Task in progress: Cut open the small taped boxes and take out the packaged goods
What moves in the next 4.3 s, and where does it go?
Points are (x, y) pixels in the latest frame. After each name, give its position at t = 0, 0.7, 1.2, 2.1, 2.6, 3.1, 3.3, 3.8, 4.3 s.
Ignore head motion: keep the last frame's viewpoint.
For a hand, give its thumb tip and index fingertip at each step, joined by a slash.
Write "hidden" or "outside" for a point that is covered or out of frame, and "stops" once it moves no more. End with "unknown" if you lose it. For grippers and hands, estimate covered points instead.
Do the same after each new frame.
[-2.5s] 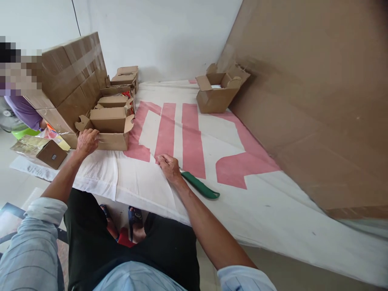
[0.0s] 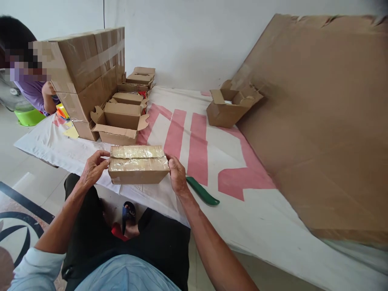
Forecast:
green utility knife: (202, 192) (202, 192) (202, 192) (202, 192) (194, 180) (175, 162) (154, 164) (141, 164) (133, 162)
left hand: (111, 160)/(110, 156) (114, 162)/(115, 158) (116, 164)/(117, 160) (118, 163)/(118, 158) (118, 168)/(122, 157) (117, 174)/(124, 159) (117, 176)/(125, 160) (115, 177)/(125, 161) (116, 174)/(124, 160)
right hand: (169, 158)/(161, 155) (170, 164)/(163, 157) (171, 164)/(163, 157) (172, 171)/(170, 160) (196, 185)/(196, 186) (171, 165)/(168, 164) (153, 168)/(144, 164) (143, 166)/(138, 165) (138, 163)/(137, 163)

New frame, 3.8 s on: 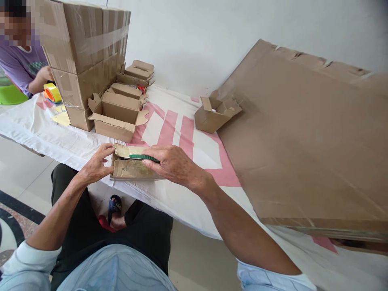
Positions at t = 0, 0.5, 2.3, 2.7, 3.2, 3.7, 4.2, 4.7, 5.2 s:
small taped cardboard box: (138, 163) (135, 163) (146, 161) stops
green utility knife: (142, 158) (133, 156) (202, 156) (186, 176) (206, 163) (201, 160) (189, 169) (202, 198) (202, 198)
left hand: (111, 169)/(122, 154) (113, 166)/(122, 152) (120, 161)/(126, 152) (123, 163)/(130, 151) (123, 164)/(129, 152) (124, 166)/(135, 140) (124, 161)/(131, 140) (123, 159)/(130, 144) (131, 163)/(128, 143)
right hand: (143, 160)/(137, 158) (138, 157)/(136, 157) (200, 155)/(200, 157) (186, 179)/(182, 174) (200, 165)/(193, 161) (195, 162)/(186, 160) (188, 172)/(185, 168) (176, 167)/(176, 155) (168, 183)/(166, 182)

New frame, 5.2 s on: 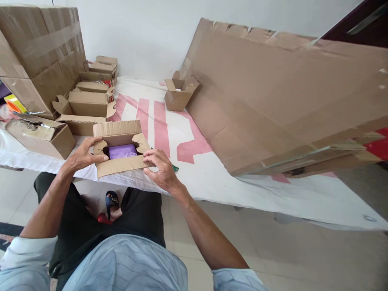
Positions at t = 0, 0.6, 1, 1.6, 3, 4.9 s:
small taped cardboard box: (121, 150) (117, 152) (116, 153) (115, 152) (114, 154) (124, 147)
left hand: (107, 157)/(103, 140) (104, 152)/(97, 137) (85, 140)/(89, 126) (97, 152)/(102, 141) (91, 156)/(96, 140) unknown
right hand: (144, 166)/(142, 165) (129, 164)/(133, 163) (130, 163)/(132, 161) (131, 156)/(132, 152) (136, 145)/(136, 149) unknown

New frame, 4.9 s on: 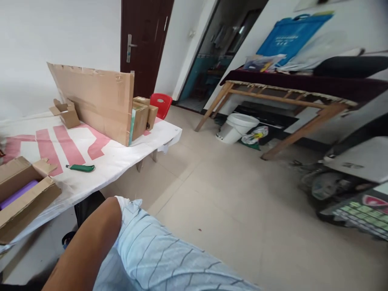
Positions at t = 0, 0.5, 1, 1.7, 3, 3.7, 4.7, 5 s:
small taped cardboard box: (23, 196) (23, 196) (7, 209) (16, 213) (12, 214) (7, 220) outside outside
purple tissue pack: (18, 195) (18, 195) (18, 195) (29, 208) hidden (17, 191) (12, 210) outside

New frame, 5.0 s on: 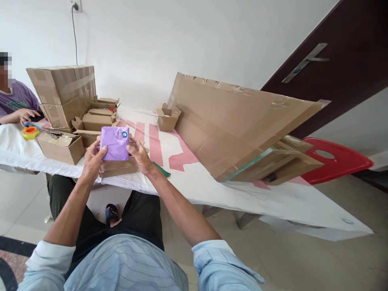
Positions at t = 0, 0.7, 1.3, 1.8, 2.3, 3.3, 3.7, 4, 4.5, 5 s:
purple tissue pack: (115, 143) (118, 158) (122, 158) (122, 157) (123, 146) (118, 139) (118, 129) (119, 130) (119, 132) (129, 125)
left hand: (109, 146)/(105, 140) (111, 159)/(112, 151) (114, 164)/(117, 152) (114, 163)/(117, 151) (111, 153)/(106, 137) (111, 146)/(107, 139) (111, 138)/(108, 129) (112, 138)/(109, 130) (113, 138)/(109, 131) (117, 136)/(113, 118)

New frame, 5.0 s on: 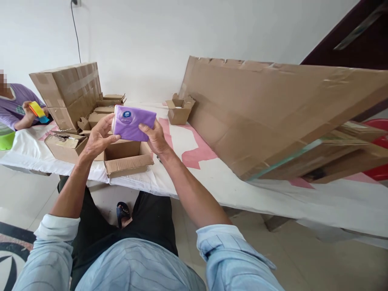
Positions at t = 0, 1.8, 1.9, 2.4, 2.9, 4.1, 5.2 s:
empty open cardboard box: (94, 123) (105, 124) (106, 121) (110, 114) (112, 112) (116, 105) (116, 105)
purple tissue pack: (134, 124) (149, 138) (148, 139) (148, 143) (148, 142) (146, 140) (113, 124)
left hand: (121, 137)/(116, 118) (111, 138)/(105, 142) (111, 135)/(106, 139) (114, 126)/(111, 128) (116, 126)/(113, 125) (122, 128)/(121, 125) (109, 126)/(111, 120)
right hand: (139, 122)/(138, 115) (153, 137)/(151, 138) (151, 139)/(150, 140) (149, 144)/(151, 144) (149, 143)/(151, 143) (148, 142)/(151, 141) (142, 144)/(142, 140)

